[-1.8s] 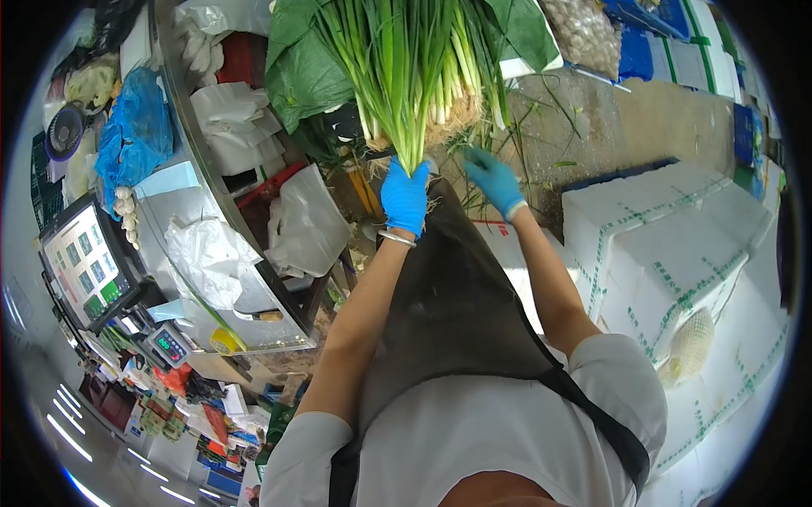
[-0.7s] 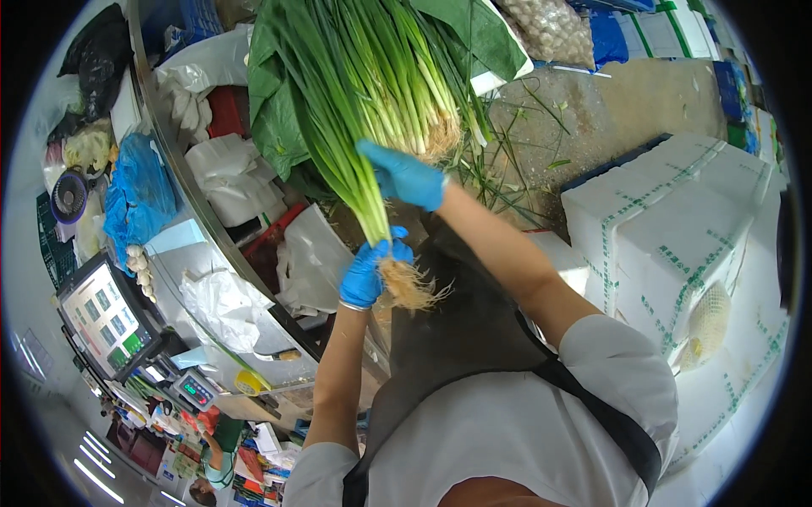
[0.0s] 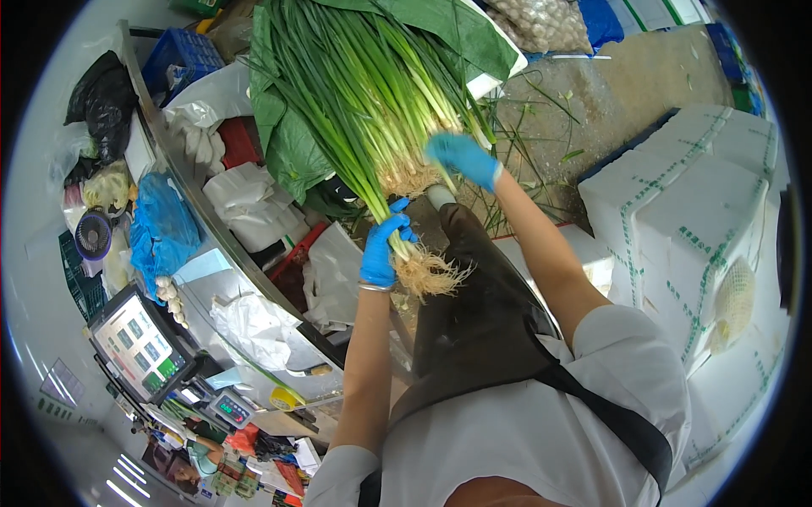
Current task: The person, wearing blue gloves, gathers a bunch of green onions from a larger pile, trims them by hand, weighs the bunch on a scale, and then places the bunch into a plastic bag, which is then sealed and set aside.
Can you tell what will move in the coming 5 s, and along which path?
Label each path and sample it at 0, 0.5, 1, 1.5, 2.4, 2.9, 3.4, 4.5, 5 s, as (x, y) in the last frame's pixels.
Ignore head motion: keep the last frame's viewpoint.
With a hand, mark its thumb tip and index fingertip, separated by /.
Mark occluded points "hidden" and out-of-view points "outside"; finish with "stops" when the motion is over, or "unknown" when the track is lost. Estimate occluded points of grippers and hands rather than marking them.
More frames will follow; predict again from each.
bunch of green onions: (343, 152) (344, 150) (366, 164) (394, 165) (397, 169) (392, 169) (386, 161) (384, 188) (374, 218)
few green onion stalks: hidden (416, 99) (417, 148) hidden hidden hidden hidden hidden hidden
left hand: (401, 219)/(406, 204) (402, 217)/(406, 201) (415, 222)/(421, 210) (439, 225)/(438, 214) (432, 224)/(432, 210) (435, 221)/(433, 210) (439, 219)/(435, 207) (388, 282)/(435, 266) (392, 347)/(425, 268)
right hand: (435, 156)/(434, 159) (412, 149)/(426, 145) (441, 230)/(435, 217) (433, 182)/(437, 190) (441, 241)/(450, 208) (441, 195)/(445, 197) (434, 197)/(437, 193) (401, 169)/(360, 185) (315, 234)/(322, 160)

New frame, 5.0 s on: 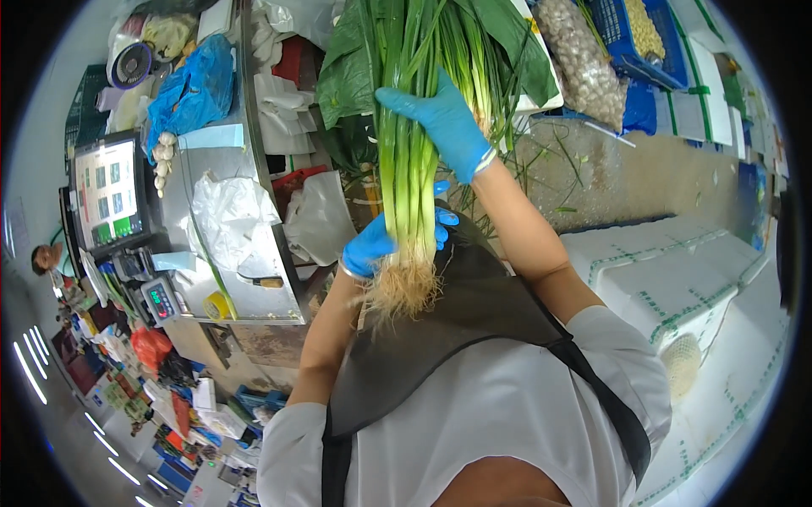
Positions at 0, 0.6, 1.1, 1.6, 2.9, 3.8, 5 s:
bunch of green onions: (409, 139) (430, 138) (424, 149) (306, 225) (280, 348) stops
left hand: (393, 223)/(435, 189) (438, 202)/(455, 199) (418, 226)/(439, 213) (350, 330)/(347, 310) (320, 334)/(326, 327) (356, 304)/(355, 296) (430, 142)/(437, 139)
right hand: (386, 101)/(405, 70) (473, 139)/(471, 141) (467, 143)/(426, 155) (273, 226)/(261, 221) (284, 324)/(288, 314) (455, 142)/(458, 146) (468, 161)/(458, 160)

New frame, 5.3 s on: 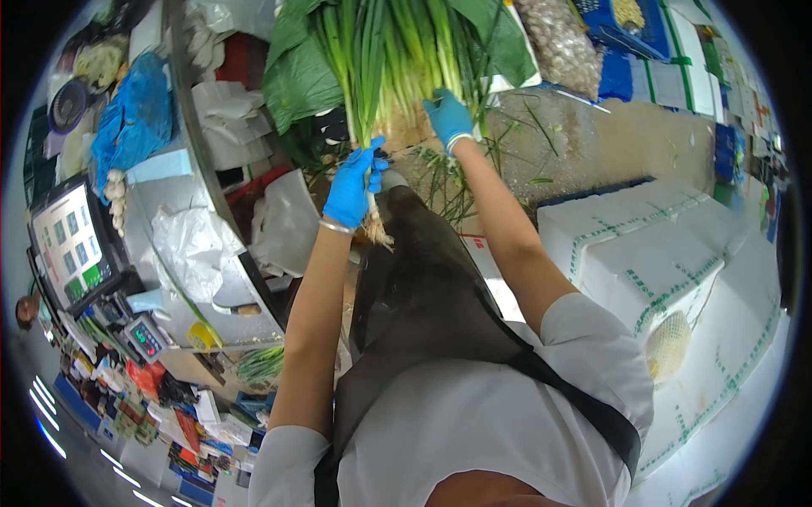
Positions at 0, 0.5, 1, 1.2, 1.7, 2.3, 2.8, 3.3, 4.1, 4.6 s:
single green onion: (365, 114) (292, 239) (245, 384) (247, 403) (288, 369) hidden hidden hidden hidden hidden
left hand: (366, 154)/(379, 146) (332, 322)/(323, 310) (317, 367)/(310, 358) (305, 377)/(298, 368) (295, 353)/(295, 349) (333, 341)/(336, 339) (284, 361)/(282, 355) (238, 297)/(241, 296) (260, 294)/(261, 300) (258, 297)/(257, 302)
right hand: (417, 104)/(432, 98) (253, 227)/(237, 227) (187, 397)/(193, 397) (198, 417)/(201, 417) (246, 395)/(258, 396) (229, 267)/(232, 269) (339, 203)/(352, 207) (181, 251)/(189, 237) (75, 277)/(78, 256) (81, 295)/(84, 276)

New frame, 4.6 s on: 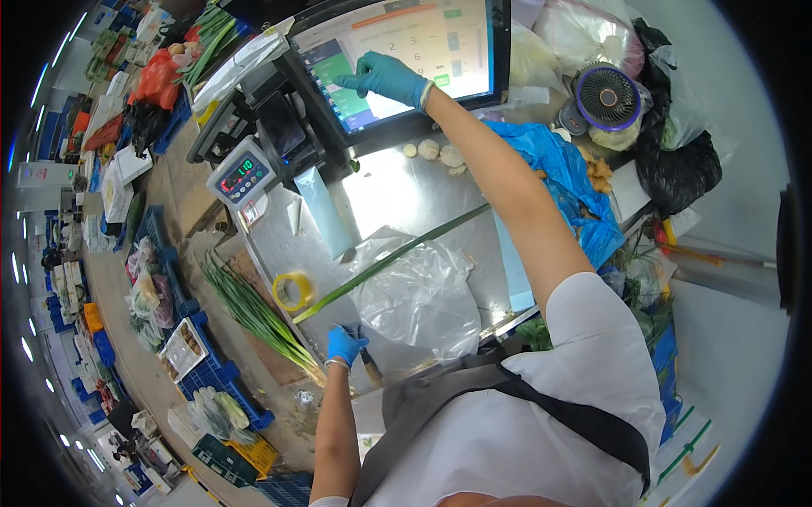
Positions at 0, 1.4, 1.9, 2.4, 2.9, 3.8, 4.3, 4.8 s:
translucent plastic bag: (416, 294) (416, 294) (484, 327) (479, 397) (391, 444) (347, 438) (314, 437) (303, 451)
long loose green onion leaf: (387, 260) (387, 260) (387, 260) (387, 260) (403, 296) hidden hidden hidden
left hand: (365, 339)/(356, 335) (361, 332)/(350, 319) (373, 409)/(345, 398) (445, 436)/(443, 423) (368, 474)/(372, 465) (324, 458)/(323, 457) (328, 467)/(320, 466) (306, 483)/(309, 480)
right hand: (339, 89)/(367, 90) (442, 351)/(467, 327) (538, 316)/(533, 298) (521, 333)/(516, 309) (468, 313)/(469, 303) (355, 425)/(350, 419) (290, 420)/(295, 421) (290, 422)/(290, 402)

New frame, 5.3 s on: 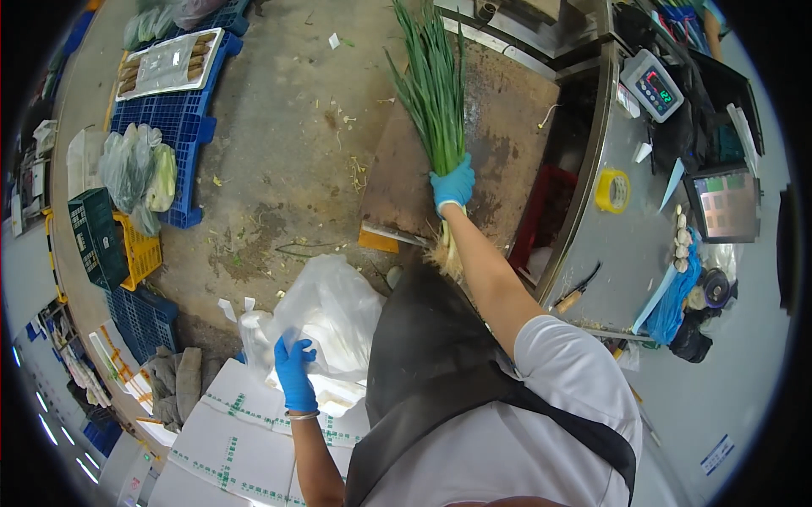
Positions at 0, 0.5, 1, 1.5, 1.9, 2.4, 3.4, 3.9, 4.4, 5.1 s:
bunch of green onions: (441, 133) (478, 180) (443, 187) (417, 212) (403, 220) (392, 209) (313, 256) (344, 277) (360, 251) (360, 248)
translucent plastic bag: (327, 317) (312, 274) (325, 242) (352, 239) (334, 253) (206, 333) (335, 280) (364, 273) (369, 253) (370, 252)
left hand: (299, 345)/(293, 331) (290, 320)/(290, 308) (374, 267)/(374, 256) (419, 288)/(418, 274) (367, 303)/(359, 277) (184, 377)/(197, 322) (204, 347)/(215, 316) (257, 308)/(271, 289) (291, 221)/(295, 220) (286, 221)/(284, 215)
right hand: (432, 174)/(472, 157) (496, 188)/(457, 183) (439, 214)/(422, 208) (435, 213)/(413, 212) (415, 214)/(383, 207) (521, 131)/(430, 22) (360, 247)/(337, 234) (461, 235)/(451, 228) (453, 304)/(437, 298) (458, 307)/(445, 296)

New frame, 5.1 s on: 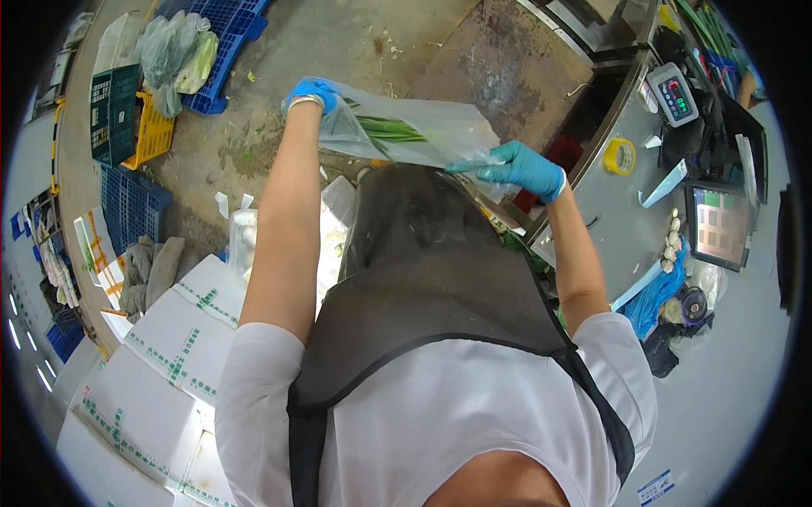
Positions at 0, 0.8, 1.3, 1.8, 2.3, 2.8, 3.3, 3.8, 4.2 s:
bunch of green onions: (393, 131) (370, 113) (378, 106) (414, 134) (427, 137) (527, 203) (624, 210) (631, 215) (631, 215)
translucent plastic bag: (403, 133) (413, 119) (420, 110) (418, 135) (434, 144) (548, 234) (614, 227) (631, 233) (631, 233)
left hand: (330, 96)/(327, 94) (387, 118)/(389, 106) (403, 110)/(402, 85) (386, 141)/(396, 140) (420, 176)/(427, 159) (649, 244)/(630, 249) (731, 239)/(724, 232) (667, 165)/(664, 160) (670, 161)/(671, 157)
right hand: (482, 173)/(470, 167) (430, 129)/(415, 113) (403, 121)/(411, 121) (451, 117)/(447, 120) (443, 165)/(444, 158) (562, 225)/(586, 184) (599, 288)/(603, 269) (681, 183)/(682, 177) (686, 166)/(682, 165)

